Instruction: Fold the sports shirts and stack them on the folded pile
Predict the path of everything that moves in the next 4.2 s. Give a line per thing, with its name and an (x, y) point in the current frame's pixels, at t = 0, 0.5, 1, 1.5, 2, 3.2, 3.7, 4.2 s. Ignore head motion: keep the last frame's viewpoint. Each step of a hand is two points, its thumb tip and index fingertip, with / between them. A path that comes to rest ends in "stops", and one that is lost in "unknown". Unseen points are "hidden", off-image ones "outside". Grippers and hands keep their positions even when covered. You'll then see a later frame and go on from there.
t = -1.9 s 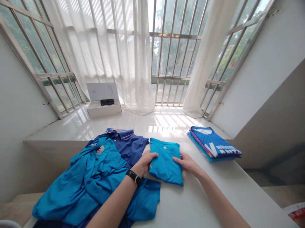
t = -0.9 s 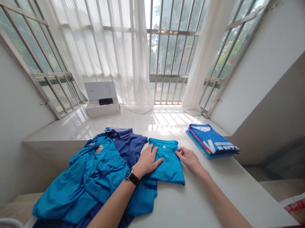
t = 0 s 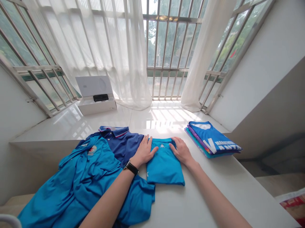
turquoise shirt with small logo: (165, 161) (165, 162) (165, 162) (166, 166) (167, 171) (164, 174) stops
left hand: (158, 148)/(152, 137) (162, 154)/(159, 141) (161, 153)/(158, 142) (162, 151)/(156, 146) (164, 157)/(157, 149) (162, 154)/(158, 151) stops
right hand: (170, 144)/(170, 138) (166, 149)/(168, 138) (170, 152)/(173, 139) (170, 158)/(174, 152) (172, 157)/(177, 154) (174, 176)/(178, 174) (168, 175)/(173, 164) (171, 171)/(175, 163)

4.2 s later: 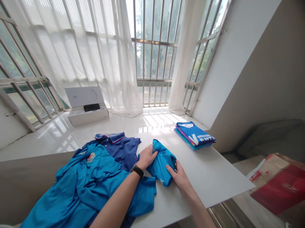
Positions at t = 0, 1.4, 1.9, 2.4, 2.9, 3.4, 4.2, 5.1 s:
turquoise shirt with small logo: (161, 163) (201, 129) (198, 126) (199, 132) (195, 132) stops
turquoise Dalian marathon shirt: (87, 189) (87, 189) (87, 189) (87, 189) (87, 189) (99, 189) (124, 191) (132, 182)
left hand: (157, 151)/(153, 150) (195, 124)/(191, 122) (209, 145)/(209, 134) (218, 177)/(214, 162) (134, 191)/(127, 174) (104, 173)/(100, 170) (182, 165)/(182, 165) (148, 148)/(149, 152)
right hand: (167, 163)/(169, 158) (203, 132)/(204, 134) (207, 124)/(203, 125) (185, 125)/(188, 121) (188, 128)/(193, 123) (189, 127)/(188, 120) (154, 156)/(147, 159) (157, 142)/(146, 145)

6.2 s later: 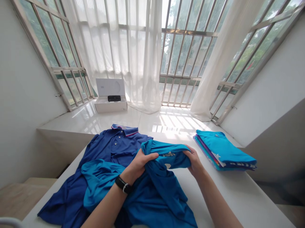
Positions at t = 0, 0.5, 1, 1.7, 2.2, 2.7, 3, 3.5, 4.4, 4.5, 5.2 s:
turquoise Dalian marathon shirt: (152, 184) (154, 180) (149, 176) (151, 181) (190, 196) (162, 182) (164, 186) (162, 176) (163, 182) stops
left hand: (160, 154)/(159, 148) (139, 150)/(142, 149) unknown
right hand: (181, 149)/(179, 149) (204, 141)/(200, 135) (177, 154)/(176, 141) (173, 158)/(169, 154) unknown

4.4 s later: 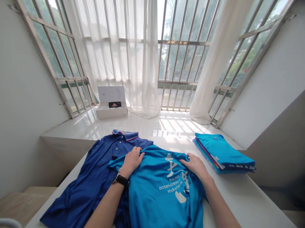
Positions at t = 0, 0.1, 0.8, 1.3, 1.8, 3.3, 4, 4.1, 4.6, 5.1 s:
turquoise Dalian marathon shirt: (163, 187) (163, 187) (162, 188) (163, 188) (163, 188) (162, 195) (163, 194) (162, 180) stops
left hand: (143, 152)/(142, 151) (144, 153)/(141, 154) (149, 157)/(144, 160) (144, 155)/(139, 154) (146, 162)/(144, 163) (142, 167)/(137, 169) (140, 157)/(141, 159) (136, 144)/(137, 137) (132, 157)/(129, 149) (125, 147)/(126, 147)
right hand: (181, 159)/(185, 159) (182, 159)/(184, 158) (184, 155)/(183, 154) (182, 155)/(179, 152) (188, 147)/(189, 148) (179, 166)/(177, 161) (187, 155)/(187, 156) (188, 145)/(190, 141) (176, 156)/(175, 152) (182, 154)/(184, 148)

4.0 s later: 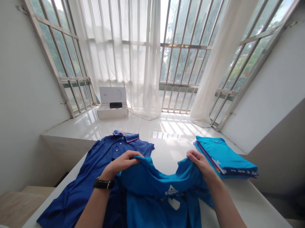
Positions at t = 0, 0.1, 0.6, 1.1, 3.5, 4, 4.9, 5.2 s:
turquoise Dalian marathon shirt: (163, 198) (162, 183) (161, 185) (162, 185) (164, 193) (168, 208) (164, 202) (162, 193)
left hand: (141, 159)/(142, 161) (137, 146)/(137, 138) (132, 158)/(129, 150) (126, 149)/(126, 148) outside (126, 205)/(131, 198) (126, 165)/(123, 157) (129, 158)/(126, 159)
right hand: (188, 158)/(188, 160) (189, 148)/(191, 144) (177, 159)/(176, 155) (183, 157)/(185, 151) unknown

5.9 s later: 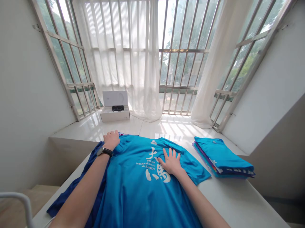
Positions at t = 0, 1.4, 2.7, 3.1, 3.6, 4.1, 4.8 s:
left hand: (120, 137)/(118, 134) (133, 142)/(132, 138) (138, 146)/(134, 151) (142, 145)/(138, 144) (144, 144)/(142, 144) (141, 143)/(140, 143) (145, 150)/(147, 147)
right hand: (159, 157)/(165, 148) (164, 161)/(169, 153) unknown

